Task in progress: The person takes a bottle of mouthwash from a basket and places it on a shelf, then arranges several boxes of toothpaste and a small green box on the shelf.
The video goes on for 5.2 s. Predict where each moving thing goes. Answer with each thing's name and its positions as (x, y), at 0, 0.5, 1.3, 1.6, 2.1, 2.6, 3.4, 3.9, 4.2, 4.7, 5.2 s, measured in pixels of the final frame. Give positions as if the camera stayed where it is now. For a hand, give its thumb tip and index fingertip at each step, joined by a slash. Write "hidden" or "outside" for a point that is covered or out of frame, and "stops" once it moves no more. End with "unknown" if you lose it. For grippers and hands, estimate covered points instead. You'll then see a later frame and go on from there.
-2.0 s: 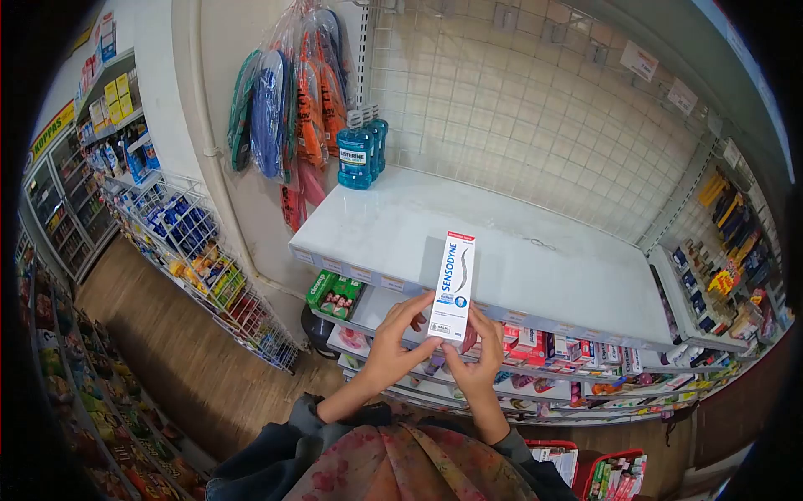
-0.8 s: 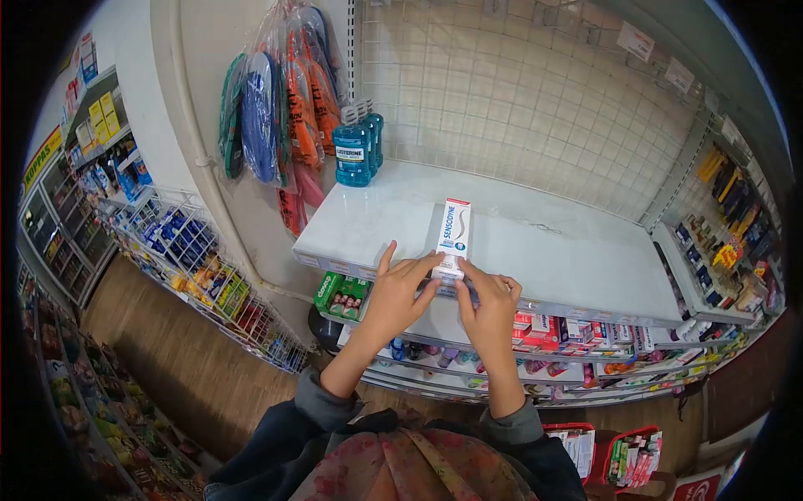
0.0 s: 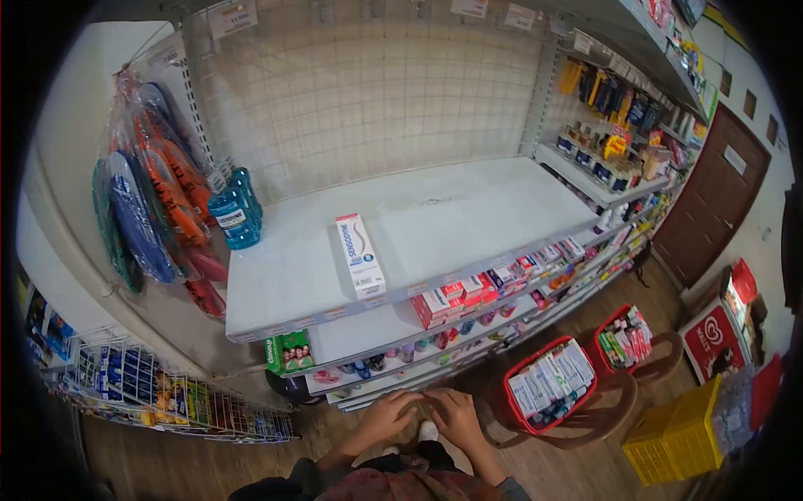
white Sensodyne toothpaste box with silver circle: hidden hidden hidden hidden (590, 361) (582, 361) (592, 374) (601, 444) (579, 465) (527, 485) (479, 480)
left hand: (416, 407)/(421, 393) (472, 448)/(480, 434) (586, 470)/(591, 458) (587, 451)/(589, 442) (580, 377)/(577, 371) (570, 351)/(566, 342) (579, 371)/(573, 368) (594, 442)/(580, 434) (569, 465)/(561, 451) (515, 489)/(498, 477) (444, 494)/(416, 479)
right hand: (434, 407)/(432, 391) (487, 444)/(489, 428) (600, 467)/(606, 455) (601, 454)/(605, 443) (600, 391)/(602, 384) (582, 379)/(590, 372) (603, 397)/(598, 387) (597, 429)/(602, 400) (576, 481)/(577, 452) (546, 476)/(525, 463) (498, 470)/(488, 445)

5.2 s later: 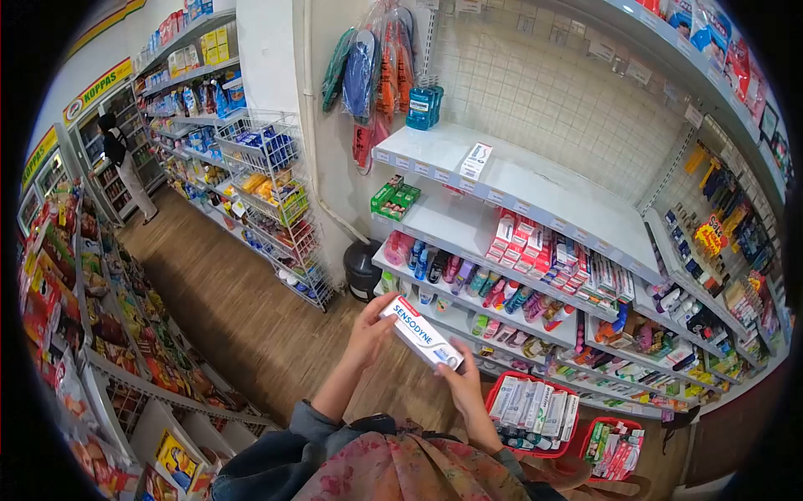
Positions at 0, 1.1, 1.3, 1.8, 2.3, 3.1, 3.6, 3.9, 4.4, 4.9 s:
white Sensodyne toothpaste box with silver circle: (422, 334) (460, 190) (468, 175) (507, 153) (505, 162) (491, 155) (492, 159) stops
left hand: (393, 313)/(391, 288) (423, 180)/(424, 164) (438, 168)/(440, 145) (475, 145)/(486, 116) (470, 165)/(477, 145) (466, 166)/(475, 152) (460, 169)/(470, 147) (463, 173)/(472, 152) stops
right hand: (437, 361)/(451, 336) (489, 205)/(507, 182) (493, 191)/(513, 171) (508, 183)/(532, 177) (500, 175)/(523, 170) (491, 171)/(498, 164) (493, 178)/(499, 166) (493, 177)/(497, 166) stops

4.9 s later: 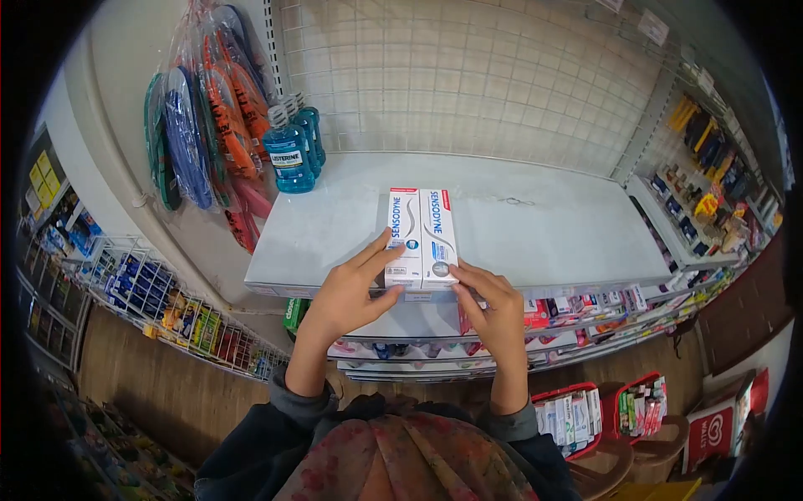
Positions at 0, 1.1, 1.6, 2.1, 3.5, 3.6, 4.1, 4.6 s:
white Sensodyne toothpaste box: hidden hidden (559, 417) (559, 417) (580, 419) (587, 416) (568, 440) (509, 473)
left hand: (399, 287)/(401, 249) (427, 465)/(444, 439) outside/(556, 491) (572, 498)/(579, 486) (599, 397)/(603, 377) (602, 396)/(600, 380) (573, 435)/(580, 431) (518, 474)/(528, 462)
right hand: (458, 286)/(458, 266) (450, 463)/(457, 449) outside outside/(593, 493) (591, 436)/(591, 432) (601, 436)/(599, 430) (576, 480)/(593, 450) (521, 496)/(543, 461)

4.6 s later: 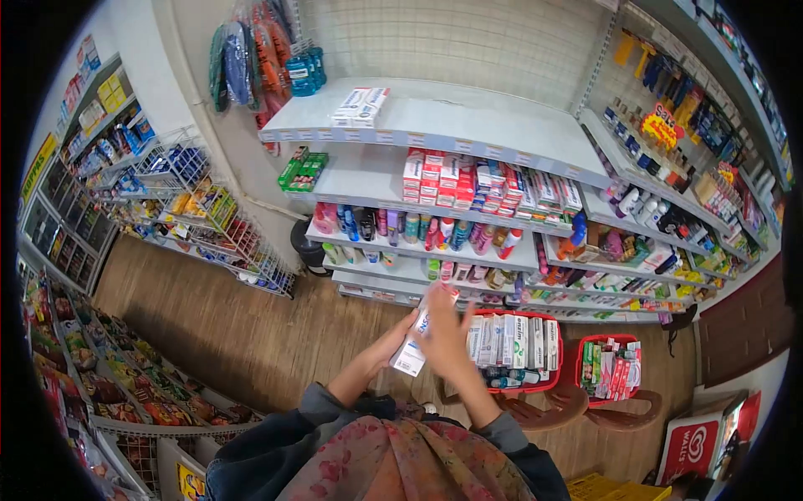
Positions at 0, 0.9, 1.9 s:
white Sensodyne toothpaste box: (422, 332) (330, 293) (355, 132)
left hand: (416, 309)/(435, 313) (305, 286)/(322, 292) (319, 157)/(319, 130)
right hand: (412, 330)/(433, 288) (328, 251)/(332, 244) (328, 147)/(352, 117)

